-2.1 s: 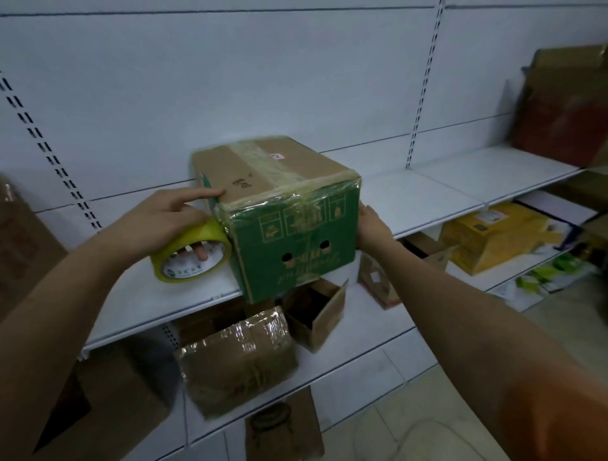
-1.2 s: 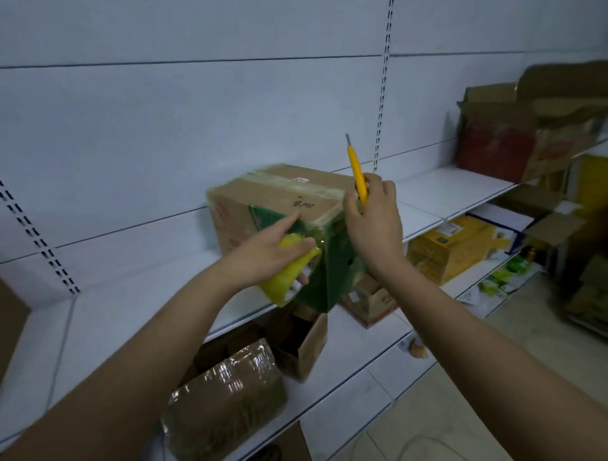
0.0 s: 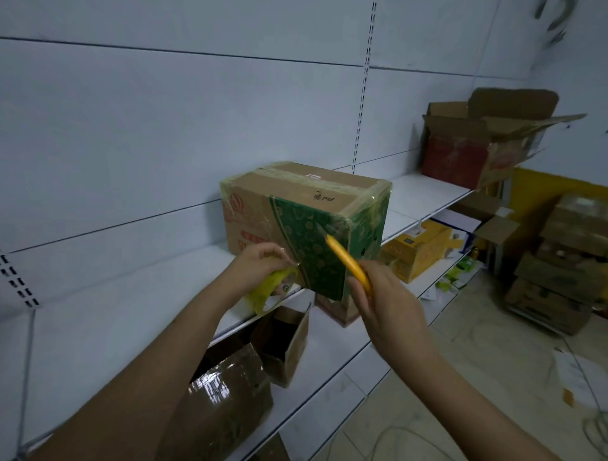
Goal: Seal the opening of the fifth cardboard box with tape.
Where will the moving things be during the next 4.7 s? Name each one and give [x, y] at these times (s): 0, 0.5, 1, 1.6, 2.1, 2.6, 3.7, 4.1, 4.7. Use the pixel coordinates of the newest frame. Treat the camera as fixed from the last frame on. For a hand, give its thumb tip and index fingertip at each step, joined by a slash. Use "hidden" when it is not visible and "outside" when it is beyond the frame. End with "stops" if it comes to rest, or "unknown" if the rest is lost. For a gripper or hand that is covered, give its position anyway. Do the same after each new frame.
green and brown cardboard box: [304, 226] [304, 226] [328, 217] [340, 219] [345, 217] [341, 224] [256, 172] [227, 215] [177, 209]
yellowish roll of clear tape: [271, 288] [280, 281] [284, 250] [305, 237] [313, 230] [285, 233] [63, 189] [61, 184] [40, 280]
yellow utility knife: [348, 261] [324, 199] [397, 196] [388, 223] [424, 174] [398, 175] [347, 43] [305, 120] [275, 190]
left hand: [288, 263]/[286, 266] [292, 255]/[293, 260] [290, 214]/[291, 215] [300, 205]/[304, 205] [306, 201]/[309, 203] [280, 214]/[283, 214] [29, 120]/[40, 128] [51, 129]/[54, 136] [15, 233]/[23, 238]
right hand: [349, 277]/[350, 266] [321, 217]/[332, 221] [381, 210]/[375, 218] [370, 238]/[370, 223] [407, 188]/[401, 188] [381, 187]/[383, 202] [343, 65]/[305, 112] [299, 139]/[272, 158] [256, 202]/[250, 213]

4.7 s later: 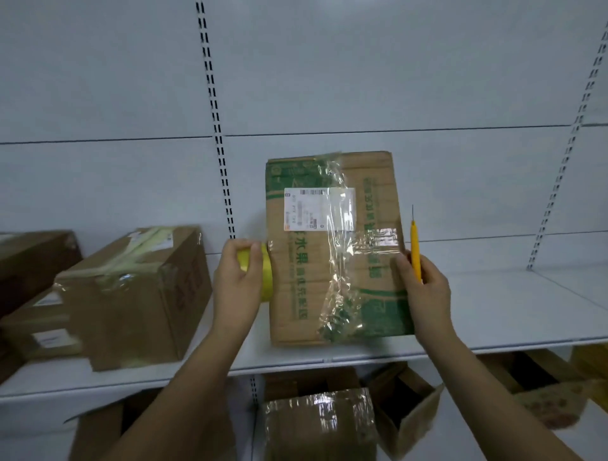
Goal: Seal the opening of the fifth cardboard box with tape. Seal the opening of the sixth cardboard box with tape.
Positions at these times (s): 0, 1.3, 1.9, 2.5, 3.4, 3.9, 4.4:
green and brown cardboard box: [337, 247] [250, 303] [242, 292] stops
yellowish roll of clear tape: [257, 272] [191, 241] [375, 307] [404, 304] outside outside outside
yellow utility knife: [415, 249] [319, 260] [418, 305] [432, 321] stops
left hand: [256, 243]/[257, 247] [232, 234]/[227, 234] [384, 281]/[381, 288] [411, 279]/[409, 287] outside outside outside
right hand: [398, 255]/[391, 263] [318, 264]/[313, 272] [425, 314]/[423, 322] [450, 298]/[455, 282] outside outside outside

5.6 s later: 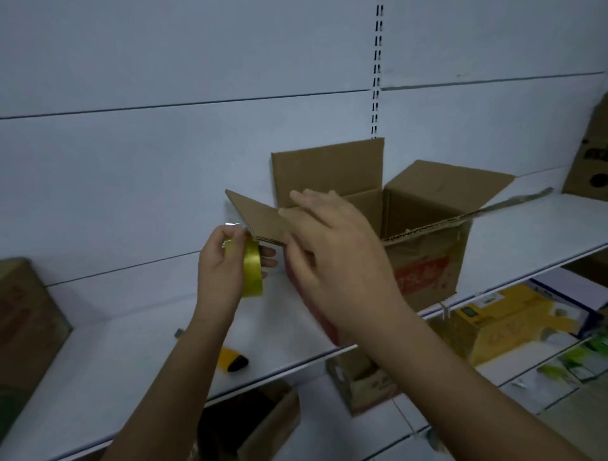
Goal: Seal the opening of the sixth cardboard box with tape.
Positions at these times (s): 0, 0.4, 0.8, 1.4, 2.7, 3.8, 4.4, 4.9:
yellowish roll of clear tape: [248, 267] [296, 220] [344, 219] [332, 215] [303, 192] [310, 140] [358, 193] [370, 186]
red and brown cardboard box: [385, 252] [378, 255] [392, 250] [384, 259] [375, 261] [366, 264] stops
left hand: [242, 228]/[253, 237] [299, 194]/[301, 193] [372, 220]/[366, 226] [354, 208]/[355, 212] [341, 192]/[334, 190] [342, 136]/[340, 135] [384, 168]/[378, 183] [389, 147]/[370, 166]
right hand: [294, 231]/[287, 209] [448, 208]/[423, 237] [506, 174]/[493, 175] [461, 174]/[429, 222] [382, 183]/[397, 151] [359, 202]/[352, 200] [383, 160]/[375, 182] [392, 179]/[394, 192]

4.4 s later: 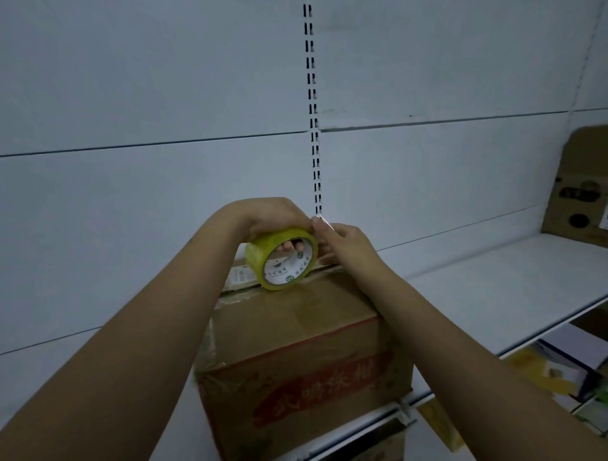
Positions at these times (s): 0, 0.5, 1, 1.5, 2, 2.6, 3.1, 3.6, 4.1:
yellowish roll of clear tape: [283, 258] [298, 247] [313, 241] [338, 235] [347, 235] [347, 237] [347, 236] [308, 246] [296, 251]
left hand: [314, 226]/[310, 244] [316, 202]/[303, 221] [312, 260]/[306, 249] [326, 245]/[309, 239] [324, 238]/[315, 241] [320, 233]/[314, 246] [324, 238]/[316, 244] [288, 251]/[287, 237] [268, 247]/[270, 238]
right hand: [313, 216]/[308, 242] [331, 236]/[333, 253] [348, 239]/[343, 246] [366, 241]/[362, 257] [377, 244]/[383, 261] [367, 266]/[381, 281] [356, 245]/[364, 258] [351, 246]/[360, 252] [336, 245]/[340, 237]

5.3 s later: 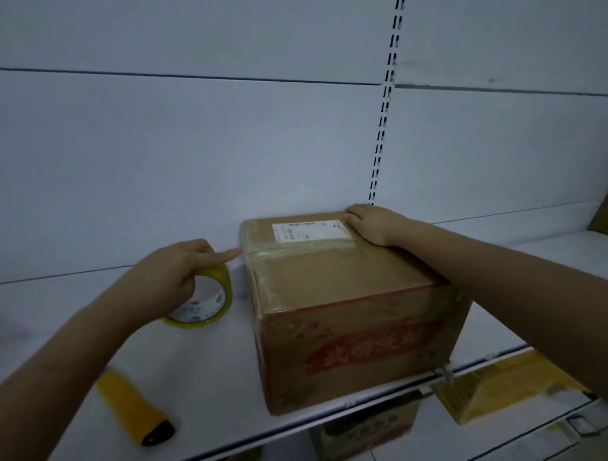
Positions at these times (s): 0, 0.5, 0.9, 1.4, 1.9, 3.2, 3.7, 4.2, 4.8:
yellowish roll of clear tape: [198, 295] [213, 306] [218, 300] [215, 301] [215, 301] [298, 365] [299, 364] [292, 361] [254, 342]
yellow utility knife: [131, 407] [131, 407] [131, 407] [131, 407] [134, 365] [379, 272] [320, 312] [363, 357] [302, 342]
left hand: [182, 272]/[242, 247] [199, 296]/[227, 253] [194, 301]/[202, 256] [156, 314]/[158, 285] [69, 368]/[89, 351] [309, 329]/[313, 328] [312, 328]/[318, 337] [306, 322]/[312, 331] [265, 307]/[268, 314]
right hand: [349, 213]/[348, 210] [220, 247]/[248, 217] [238, 259]/[246, 226] [182, 249]/[179, 237] [135, 383]/[148, 372] [359, 285]/[397, 271] [324, 333]/[331, 308] [367, 380]/[373, 358] [303, 346]/[314, 332]

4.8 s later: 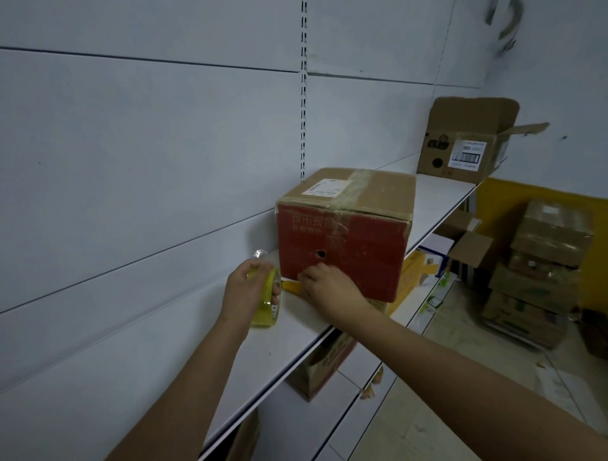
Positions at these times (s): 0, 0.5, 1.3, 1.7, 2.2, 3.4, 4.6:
yellowish roll of clear tape: [265, 297] [266, 297] [286, 265] [343, 248] [290, 207] [287, 223] [303, 230]
yellow utility knife: [295, 287] [315, 296] stops
red and brown cardboard box: [347, 233] [347, 233] [370, 225] [373, 219] stops
left hand: [271, 263]/[273, 268] [268, 265]/[272, 271] [300, 233]/[306, 242] [371, 231]/[370, 234] [331, 206]/[334, 184] [310, 200]/[324, 175] [320, 206]/[331, 188]
right hand: [302, 285]/[303, 276] [334, 214]/[342, 200] [370, 215]/[370, 186] [370, 223]/[370, 222] [458, 195]/[455, 205] [449, 213]/[449, 223] [355, 205]/[356, 191]

